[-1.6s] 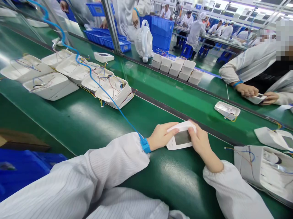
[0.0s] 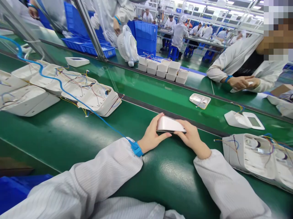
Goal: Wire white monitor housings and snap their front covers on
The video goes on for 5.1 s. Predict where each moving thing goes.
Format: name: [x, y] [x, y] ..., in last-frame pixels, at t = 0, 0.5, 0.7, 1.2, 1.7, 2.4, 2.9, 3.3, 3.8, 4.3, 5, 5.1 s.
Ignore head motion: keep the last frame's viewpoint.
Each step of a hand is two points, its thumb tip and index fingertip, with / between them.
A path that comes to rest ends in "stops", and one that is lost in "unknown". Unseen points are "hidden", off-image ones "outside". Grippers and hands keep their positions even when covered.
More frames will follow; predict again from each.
white monitor with screen: [171, 125] [139, 83] stops
white wired housing: [200, 100] [200, 100] [190, 95] [184, 98] [170, 118] [152, 119] [128, 112] [77, 135] [50, 120] [54, 112] stops
white wired housing: [236, 120] [236, 120] [236, 120] [236, 120] [236, 120] [236, 120] [236, 120] [236, 120] [236, 120] [236, 120] [236, 120] [198, 103]
left hand: [170, 134]/[163, 114] [175, 145]/[178, 133] [175, 146]/[177, 134] [174, 147]/[176, 137] [165, 126]/[166, 116] [150, 129]/[149, 115] [134, 123]/[135, 114] [89, 148]/[93, 136] [69, 133]/[51, 122] [77, 124]/[54, 115] [160, 139]/[165, 129] [166, 140]/[171, 131]
right hand: [175, 130]/[174, 121] [181, 106]/[181, 105] [192, 105]/[196, 100] [190, 107]/[193, 106] [179, 126]/[177, 125] [180, 122]/[178, 122] [179, 122]/[178, 123] [179, 124]/[178, 123] [179, 124]/[178, 123] [179, 124]/[178, 123] [182, 112]/[184, 106] [180, 110]/[186, 101]

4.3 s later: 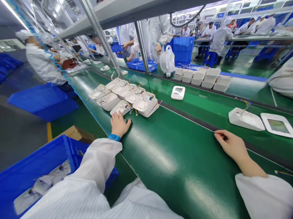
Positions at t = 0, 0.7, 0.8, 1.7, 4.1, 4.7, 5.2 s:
white wired housing: [246, 119] [246, 119] [249, 113] [253, 161] [225, 158] stops
white front cover with screen: [277, 125] [277, 125] [277, 125] [277, 125] [197, 134] [197, 136] [197, 137]
left hand: [130, 119]/[120, 111] [193, 146]/[199, 138] [199, 150]/[206, 141] [191, 126]/[193, 122] [196, 137]/[205, 135] [197, 141]/[201, 135] [195, 142]/[198, 135]
right hand: [216, 135]/[215, 135] [222, 122]/[224, 115] [218, 120]/[227, 111] [210, 141]/[218, 148] [204, 156]/[204, 157] [203, 139]/[205, 141] [203, 139]/[206, 142]

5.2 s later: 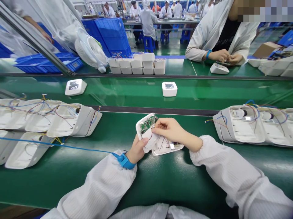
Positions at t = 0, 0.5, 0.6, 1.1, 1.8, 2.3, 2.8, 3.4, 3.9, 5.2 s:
white front cover with screen: [147, 131] [148, 131] [149, 131] [149, 131] [150, 131] [150, 130] [151, 132] [151, 132] [156, 123] [148, 131]
left hand: [147, 137]/[151, 126] [147, 138]/[153, 128] [148, 138]/[154, 129] [148, 138]/[155, 128] [150, 137]/[156, 129] [150, 136]/[157, 130] [150, 138]/[157, 130] [149, 136]/[157, 132] [132, 126]/[144, 116] [153, 148]/[150, 122]
right hand: [152, 131]/[157, 132] [152, 130]/[156, 131] [153, 130]/[157, 131] [153, 130]/[158, 131] [154, 131]/[157, 131] [154, 129]/[158, 129] [155, 130]/[151, 115] [155, 129]/[153, 117] [158, 125]/[158, 122] [156, 133]/[156, 130]

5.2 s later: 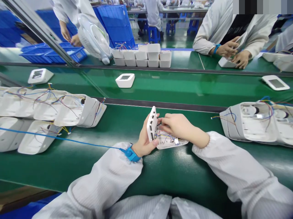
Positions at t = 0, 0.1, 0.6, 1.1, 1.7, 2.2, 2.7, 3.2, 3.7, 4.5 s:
white front cover with screen: [152, 124] [152, 124] [154, 125] [157, 126] [158, 126] [159, 126] [158, 125] [157, 123] [158, 123] [165, 126]
left hand: [158, 141]/[155, 115] [158, 141]/[155, 115] [160, 142]/[157, 114] [161, 145]/[159, 115] [162, 143]/[160, 115] [163, 143]/[162, 116] [161, 139]/[162, 117] [161, 137]/[161, 116] [161, 139]/[162, 117] [170, 143]/[165, 116]
right hand: [160, 127]/[161, 124] [160, 127]/[161, 125] [161, 127]/[161, 127] [163, 126]/[161, 127] [164, 127]/[165, 131] [164, 128]/[164, 131] [164, 128]/[163, 129] [168, 127]/[168, 126] [171, 135]/[172, 138] [169, 128]/[170, 129]

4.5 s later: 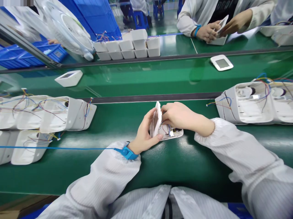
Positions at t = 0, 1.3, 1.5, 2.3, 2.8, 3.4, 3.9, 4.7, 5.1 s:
white wired housing: [168, 129] [172, 128] [171, 129] [163, 121] [161, 123] [160, 122] [161, 121] [158, 120] [151, 112]
white front cover with screen: [157, 120] [170, 126] [170, 126] [162, 119] [161, 125] [161, 127] [165, 130] [159, 123] [150, 111]
left hand: [164, 136]/[156, 109] [168, 144]/[171, 115] [169, 146]/[172, 117] [167, 133]/[160, 111] [154, 119]/[156, 112] [155, 122]/[158, 112] [163, 129]/[160, 113] [153, 119]/[155, 112] [137, 112]/[141, 105]
right hand: [162, 121]/[164, 122] [172, 117]/[172, 122] [167, 107]/[163, 108] [157, 105]/[157, 104] [156, 108]/[156, 111] [154, 110]/[156, 111] [156, 112]/[159, 115] [157, 111]/[159, 109] [159, 107]/[155, 104]

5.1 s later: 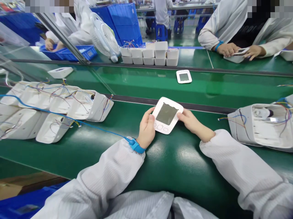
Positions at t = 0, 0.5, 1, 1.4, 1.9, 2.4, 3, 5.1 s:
white wired housing: [167, 116] [166, 120] [167, 119] [179, 103] [199, 81] stops
white front cover with screen: [167, 115] [167, 125] [168, 124] [179, 102] [199, 79] stops
white front cover with screen: [184, 77] [184, 77] [184, 77] [184, 77] [184, 77] [166, 71] [163, 72] [165, 128]
left hand: [152, 115]/[155, 108] [169, 127]/[158, 110] [168, 124]/[158, 114] [168, 125]/[162, 108] [171, 130]/[174, 124] [168, 75]/[166, 77] [164, 81]/[159, 71] [171, 126]/[176, 121]
right hand: [174, 113]/[168, 110] [168, 128]/[166, 115] [168, 124]/[166, 115] [185, 100]/[185, 105] [185, 106]/[182, 105] [183, 108]/[179, 108] [183, 108]/[178, 108] unknown

